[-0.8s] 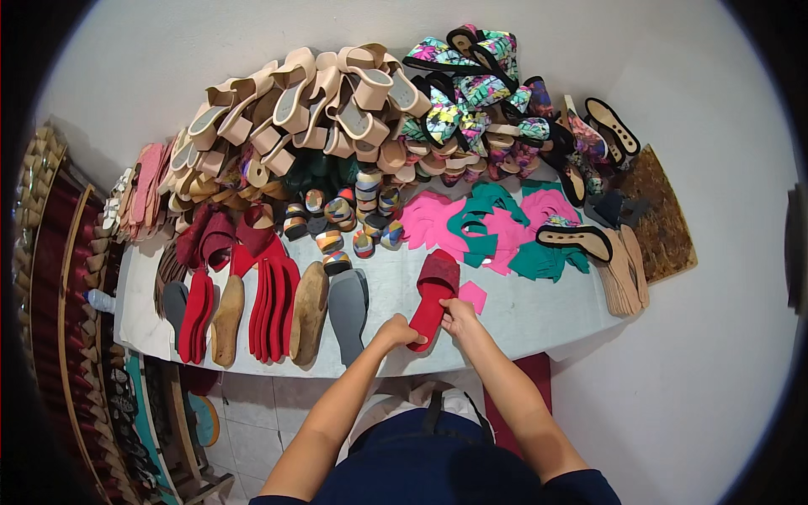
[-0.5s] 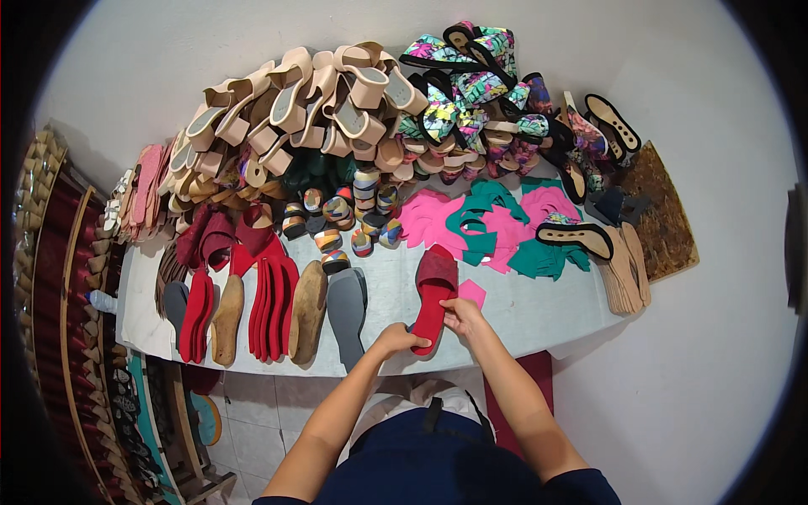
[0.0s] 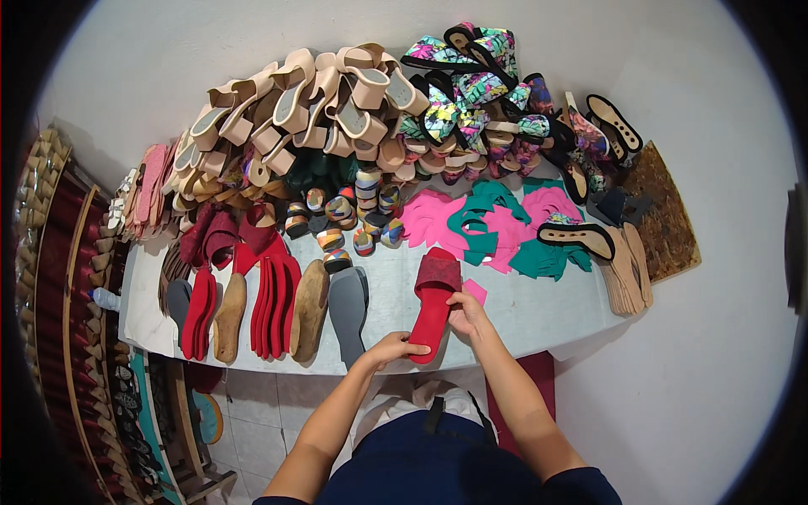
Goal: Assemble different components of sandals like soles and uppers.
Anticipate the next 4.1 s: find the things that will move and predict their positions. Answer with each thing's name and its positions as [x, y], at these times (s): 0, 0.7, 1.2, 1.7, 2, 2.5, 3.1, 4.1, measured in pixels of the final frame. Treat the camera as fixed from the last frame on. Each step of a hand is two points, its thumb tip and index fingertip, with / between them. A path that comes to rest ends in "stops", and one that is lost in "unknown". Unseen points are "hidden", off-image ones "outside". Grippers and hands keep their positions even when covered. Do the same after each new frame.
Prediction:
red sandal with glittery maroon strap: [433, 304] [420, 299] [322, 315] [190, 413] [160, 453] [121, 459] [88, 454] [100, 458]
left hand: [428, 349]/[424, 344] [412, 350]/[411, 341] [348, 364]/[344, 352] [216, 437]/[222, 429] [182, 469]/[190, 463] [130, 469]/[140, 469] unknown
right hand: [449, 298]/[442, 284] [433, 246]/[424, 243] [303, 258]/[297, 259] [160, 375]/[164, 381] [134, 429]/[136, 432] [103, 445]/[104, 446] unknown

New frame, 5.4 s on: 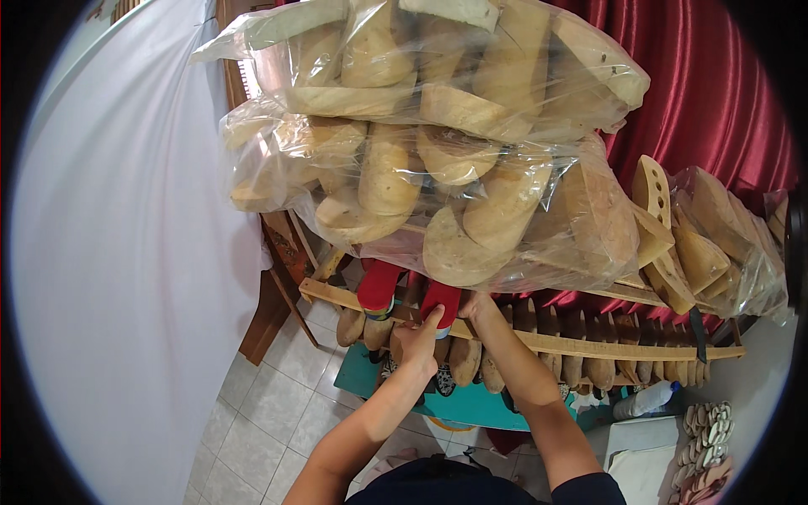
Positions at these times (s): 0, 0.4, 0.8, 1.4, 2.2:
left hand: [441, 305]/[415, 319] [440, 305]/[423, 318] [443, 308]/[420, 321] [441, 305]/[425, 313] [418, 312]/[409, 324]

